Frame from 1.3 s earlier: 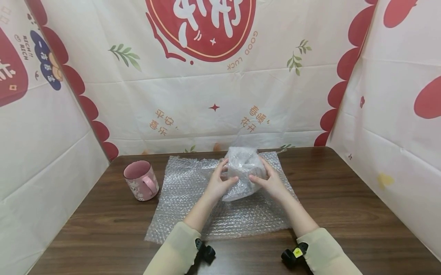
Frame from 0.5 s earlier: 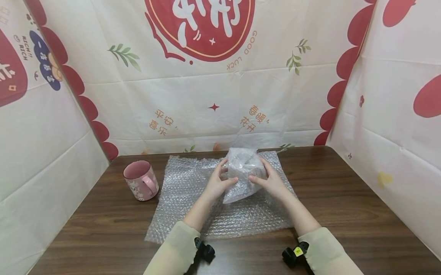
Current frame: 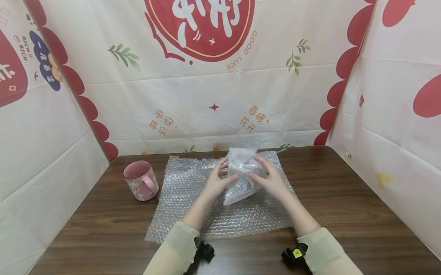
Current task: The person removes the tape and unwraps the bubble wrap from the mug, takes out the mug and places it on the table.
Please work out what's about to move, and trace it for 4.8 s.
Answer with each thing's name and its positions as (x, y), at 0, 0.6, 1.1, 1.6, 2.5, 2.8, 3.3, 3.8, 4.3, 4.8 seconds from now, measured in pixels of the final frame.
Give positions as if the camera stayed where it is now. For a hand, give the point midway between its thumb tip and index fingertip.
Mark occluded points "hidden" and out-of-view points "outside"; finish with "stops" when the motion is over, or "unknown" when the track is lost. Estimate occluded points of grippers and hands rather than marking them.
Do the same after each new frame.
right hand: (258, 165) (250, 166) (249, 165) (247, 169) (248, 169) (249, 169) (249, 169) (253, 164) (255, 162) (260, 155)

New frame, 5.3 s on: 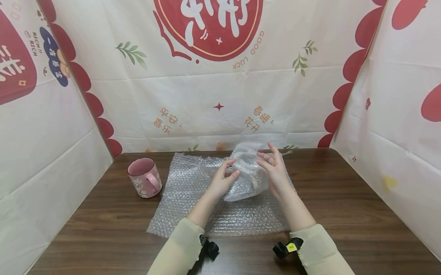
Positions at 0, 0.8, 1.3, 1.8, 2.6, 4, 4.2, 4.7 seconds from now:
bubble wrap sheet: (248, 174) (248, 172) (246, 172) (246, 172) (247, 171) (250, 172) (251, 170) (256, 169)
right hand: (270, 151) (264, 159) (260, 166) (260, 165) (263, 163) (277, 157) (280, 157) (288, 156)

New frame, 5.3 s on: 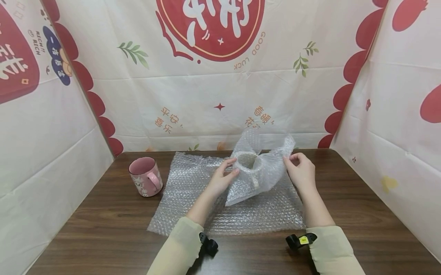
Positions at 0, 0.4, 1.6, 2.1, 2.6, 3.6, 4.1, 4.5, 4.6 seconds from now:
right hand: (294, 159) (297, 160) (299, 167) (300, 168) (304, 158) (277, 160) (280, 159) (285, 161) (285, 161)

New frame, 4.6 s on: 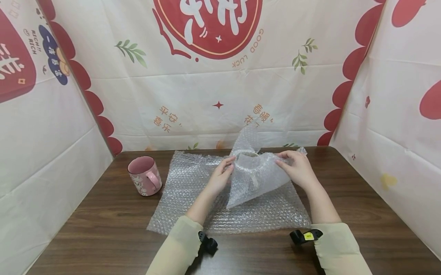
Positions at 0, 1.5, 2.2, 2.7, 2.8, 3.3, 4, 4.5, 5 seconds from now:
bubble wrap sheet: (258, 174) (264, 191) (266, 194) (267, 193) (267, 193) (268, 195) stops
left hand: (241, 161) (245, 161) (245, 162) (245, 162) (245, 162) (245, 162) (248, 164) (249, 166) (253, 168)
right hand: (284, 159) (302, 203) (297, 206) (295, 194) (294, 199) (297, 204) (296, 202) unknown

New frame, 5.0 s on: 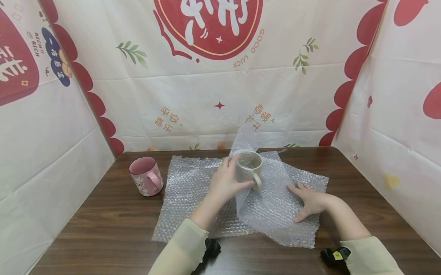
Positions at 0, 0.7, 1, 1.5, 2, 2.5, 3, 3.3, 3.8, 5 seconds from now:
left hand: (254, 168) (253, 172) (252, 171) (248, 179) (243, 175) (244, 168) (246, 171) (247, 170) (244, 167) (228, 163)

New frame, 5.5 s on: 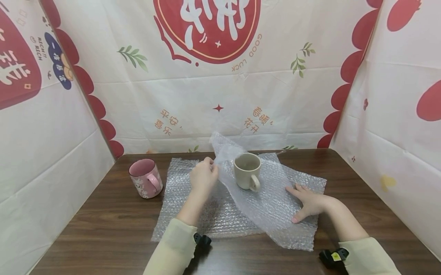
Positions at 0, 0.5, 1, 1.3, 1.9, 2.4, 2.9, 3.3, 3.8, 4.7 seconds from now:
bubble wrap sheet: (263, 195) (261, 194) (258, 194) (256, 194) stops
left hand: (220, 165) (210, 164) (199, 162) (193, 162) (190, 168) (199, 181) (205, 185) (205, 184) (205, 182) (206, 179)

